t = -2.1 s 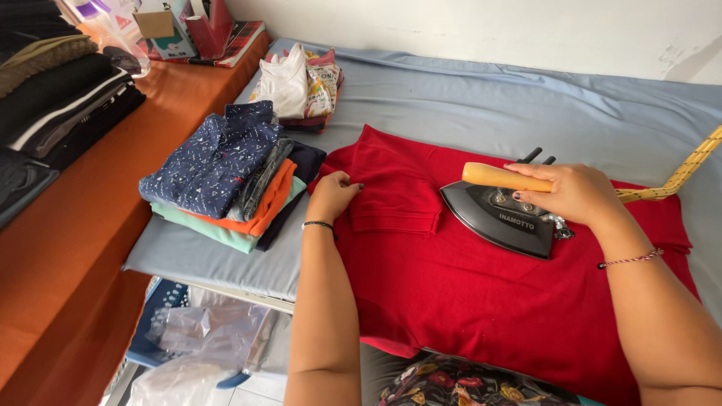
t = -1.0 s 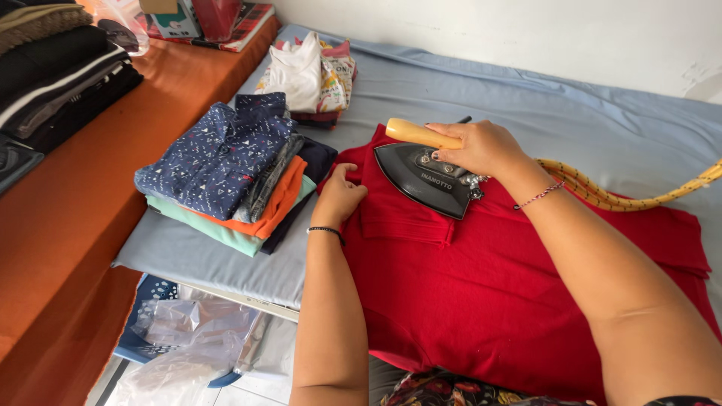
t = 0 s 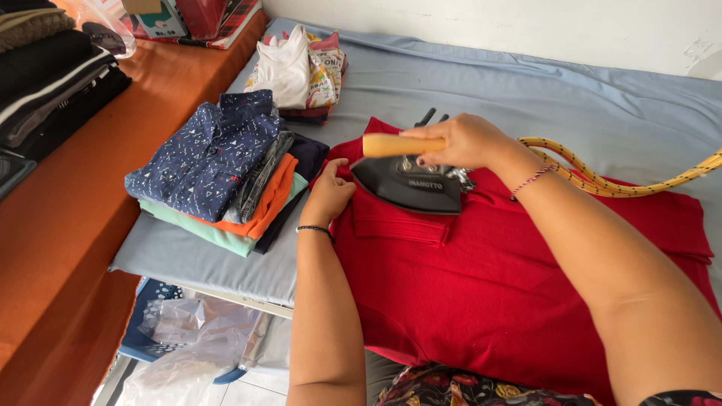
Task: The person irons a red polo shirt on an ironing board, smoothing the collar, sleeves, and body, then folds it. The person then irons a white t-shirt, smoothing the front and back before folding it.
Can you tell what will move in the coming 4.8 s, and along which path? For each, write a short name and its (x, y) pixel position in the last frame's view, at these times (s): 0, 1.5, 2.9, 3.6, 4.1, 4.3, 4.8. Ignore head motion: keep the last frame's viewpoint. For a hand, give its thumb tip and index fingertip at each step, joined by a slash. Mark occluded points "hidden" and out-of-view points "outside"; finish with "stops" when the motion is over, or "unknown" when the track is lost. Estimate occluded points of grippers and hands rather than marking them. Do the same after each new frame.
black steam iron with wooden handle: (413, 175) (671, 211) outside stops
red polo shirt: (508, 265) (508, 265) (537, 273) (539, 259) (536, 260) (554, 256) (529, 268)
left hand: (351, 189)/(344, 162) (395, 201)/(374, 160) (366, 186)/(379, 177) (384, 146)/(379, 149) (380, 153)/(373, 153) (403, 148)/(394, 122) (430, 178)/(424, 145)
right hand: (423, 166)/(406, 135) (690, 202)/(697, 169) (452, 223)/(440, 217) (462, 178)/(470, 134) (467, 176)/(482, 131) (465, 177)/(484, 128) (451, 199)/(457, 157)

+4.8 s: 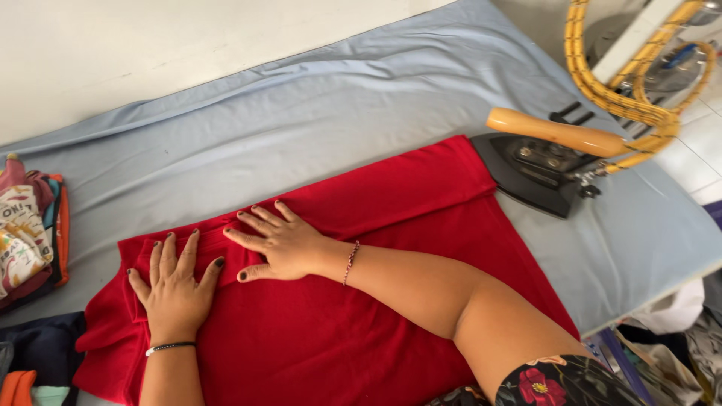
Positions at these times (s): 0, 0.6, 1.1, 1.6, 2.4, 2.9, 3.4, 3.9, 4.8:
red polo shirt: (344, 288) (344, 288) (344, 288) (357, 303) (324, 289) (326, 262) (328, 256) (333, 273) (316, 275)
left hand: (220, 263)/(193, 233) (222, 263)/(196, 233) outside outside outside (124, 377)/(100, 377) (128, 386)/(111, 383) outside (280, 327)/(262, 291)
right hand: (244, 280)/(232, 229) (439, 248)/(433, 207) (525, 353)/(519, 313) (526, 386)/(520, 345) (537, 247)/(533, 239) (508, 231)/(524, 179) (509, 237)/(502, 196) (519, 241)/(505, 222) (541, 147)/(538, 107)

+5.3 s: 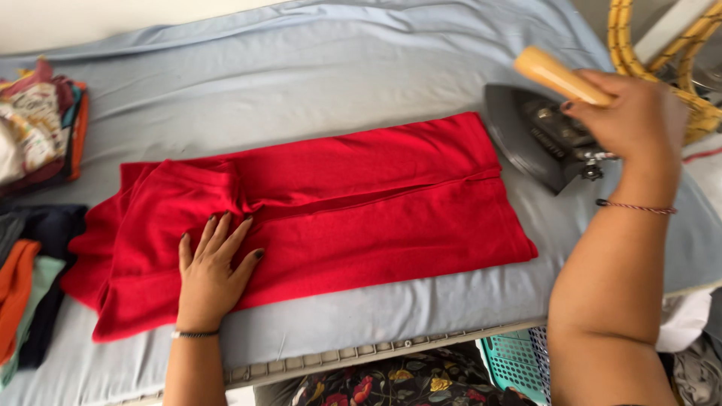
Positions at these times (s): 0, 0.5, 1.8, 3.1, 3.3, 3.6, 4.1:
black steam iron with wooden handle: (553, 130) (502, 163) (357, 249) (454, 244) (489, 241) (438, 238) (344, 254)
left hand: (259, 250)/(247, 216) (265, 237)/(256, 225) (260, 207)/(264, 206) (270, 218)/(267, 205) (271, 219)/(267, 205) (267, 218)/(262, 205) (126, 279)/(101, 270)
right hand: (572, 108)/(590, 76) (524, 145)/(520, 114) (356, 247)/(335, 216) (467, 239)/(445, 200) (501, 241)/(490, 198) (443, 233)/(431, 194) (336, 257)/(310, 221)

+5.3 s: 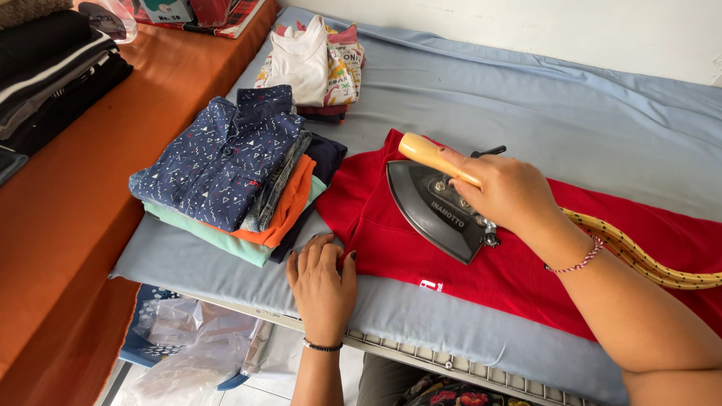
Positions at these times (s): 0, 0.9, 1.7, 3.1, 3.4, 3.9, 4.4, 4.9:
black steam iron with wooden handle: (446, 200) (445, 245) (468, 263) (464, 244) (416, 245) (460, 259) (469, 197) (479, 182)
left hand: (350, 255)/(338, 258) (349, 252)/(339, 254) (352, 258)/(347, 235) (361, 261)/(357, 233) (358, 262)/(344, 225) (352, 263)/(358, 233) stops
right hand: (456, 182)/(444, 151) (462, 241)/(438, 212) (477, 252)/(455, 216) (479, 239)/(454, 213) (419, 230)/(396, 203) (473, 249)/(447, 214) (479, 186)/(468, 154) (476, 166)/(462, 130)

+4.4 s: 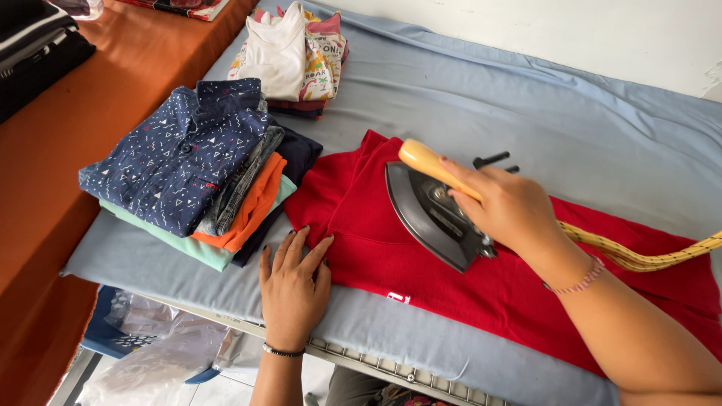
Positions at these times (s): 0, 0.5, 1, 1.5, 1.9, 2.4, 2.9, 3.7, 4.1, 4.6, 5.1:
black steam iron with wooden handle: (442, 205) (443, 184) (608, 254) outside outside stops
red polo shirt: (508, 254) (508, 254) (508, 254) (508, 254) (508, 254) (517, 264) (518, 260) (525, 261) (521, 261) (518, 259) (526, 255)
left hand: (322, 264)/(328, 236) (320, 263)/(327, 236) (315, 267)/(323, 239) (289, 258)/(295, 243) (346, 247)/(346, 227) (395, 161)/(379, 138) (386, 160)/(390, 143) (336, 230)/(343, 213) (338, 231)/(343, 206) (336, 240)/(350, 233) (332, 239)/(344, 228)
right hand: (455, 193)/(444, 160) (454, 171)/(440, 132) (663, 246)/(658, 204) outside outside (460, 194)/(470, 178) (465, 202)/(480, 198) (438, 285)/(454, 264) (441, 198)/(446, 175) (452, 206)/(462, 161) (437, 304)/(410, 272)

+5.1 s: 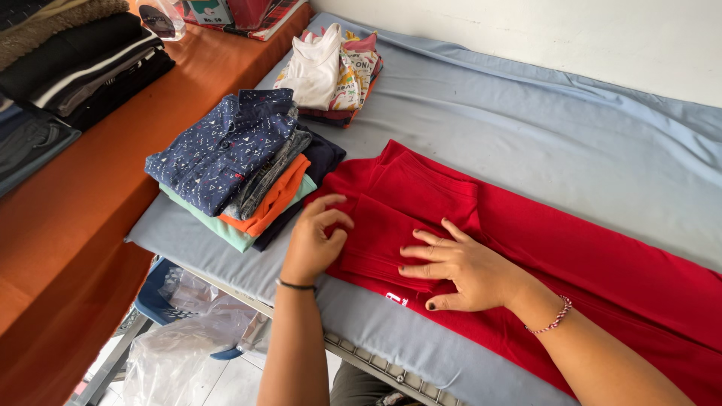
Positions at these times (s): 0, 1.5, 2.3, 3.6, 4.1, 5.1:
black steam iron with wooden handle: outside outside outside outside (653, 271) outside
red polo shirt: (530, 271) (483, 262) stops
left hand: (336, 234)/(348, 225) (523, 322)/(554, 277) outside (705, 380)/(704, 295) outside outside
right hand: (426, 304)/(404, 271) (687, 350)/outside outside outside outside/(719, 238) outside

